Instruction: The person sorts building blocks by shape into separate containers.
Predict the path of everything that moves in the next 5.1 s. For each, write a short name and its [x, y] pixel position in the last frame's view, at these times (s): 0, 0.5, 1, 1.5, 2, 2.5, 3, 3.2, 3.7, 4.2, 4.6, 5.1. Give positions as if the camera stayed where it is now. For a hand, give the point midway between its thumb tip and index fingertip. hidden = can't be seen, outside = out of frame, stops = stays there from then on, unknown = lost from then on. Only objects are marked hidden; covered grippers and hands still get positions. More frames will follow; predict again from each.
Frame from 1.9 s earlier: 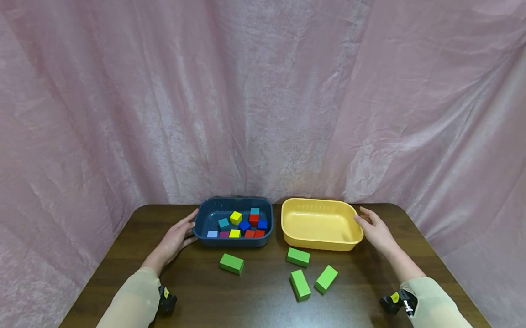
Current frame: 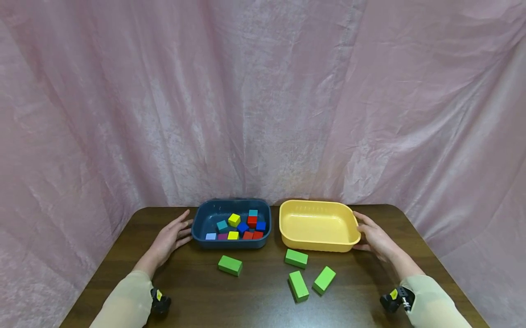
left hand: [185, 215] [176, 204] [197, 208] [230, 230] [252, 251] [270, 265] [280, 275] [282, 276] [290, 279] [295, 281] [297, 282] [293, 283]

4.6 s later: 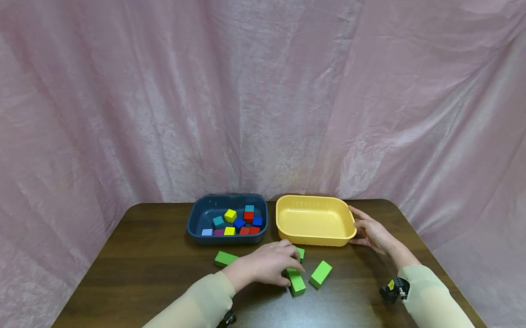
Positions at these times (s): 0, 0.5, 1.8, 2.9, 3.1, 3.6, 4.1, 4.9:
green rectangular block: [296, 282] [293, 282] [293, 275] [292, 251] [292, 244] [293, 227] [292, 216] [296, 218]
left hand: [294, 277] [290, 278] [287, 272] [287, 250] [288, 244] [289, 227] [288, 217] [292, 219]

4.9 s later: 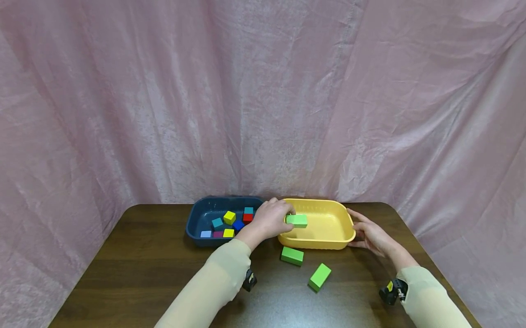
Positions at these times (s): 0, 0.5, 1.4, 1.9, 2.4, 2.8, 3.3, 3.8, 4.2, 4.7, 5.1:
green rectangular block: [296, 220] [290, 231] stops
left hand: [291, 221] [291, 220] [291, 215] [277, 219] [257, 223] [248, 228] [239, 237] [227, 250] [221, 259] [219, 261] [220, 265]

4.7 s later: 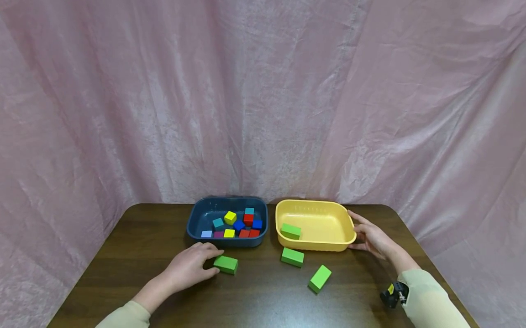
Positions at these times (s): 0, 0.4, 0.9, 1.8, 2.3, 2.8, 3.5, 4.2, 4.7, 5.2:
green rectangular block: [225, 264] [225, 266] [225, 266] [231, 270] [239, 266] [244, 254] [255, 238] [272, 225] [283, 220] [292, 218]
left hand: [220, 261] [220, 265] [220, 266] [226, 270] [232, 267] [238, 255] [249, 241] [264, 228] [275, 221] [284, 218]

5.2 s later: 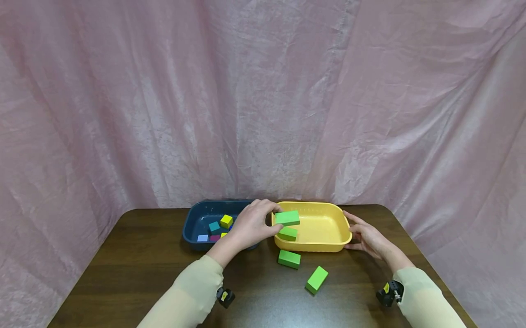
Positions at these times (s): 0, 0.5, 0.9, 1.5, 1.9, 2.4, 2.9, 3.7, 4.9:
green rectangular block: [287, 219] [292, 217] [296, 218] [301, 223] [304, 224] [307, 227] [309, 235] stops
left hand: [280, 220] [284, 218] [289, 220] [294, 224] [297, 224] [300, 227] [300, 224] [300, 221] [306, 226]

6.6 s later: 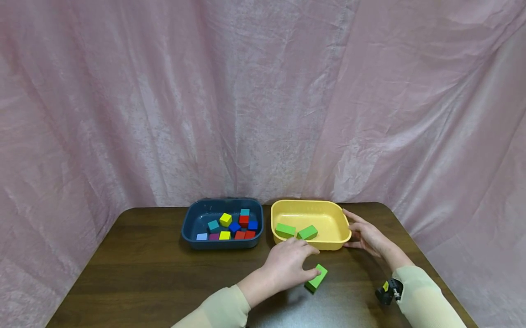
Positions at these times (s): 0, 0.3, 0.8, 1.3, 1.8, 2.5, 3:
left hand: [317, 262] [315, 271] [312, 281] stops

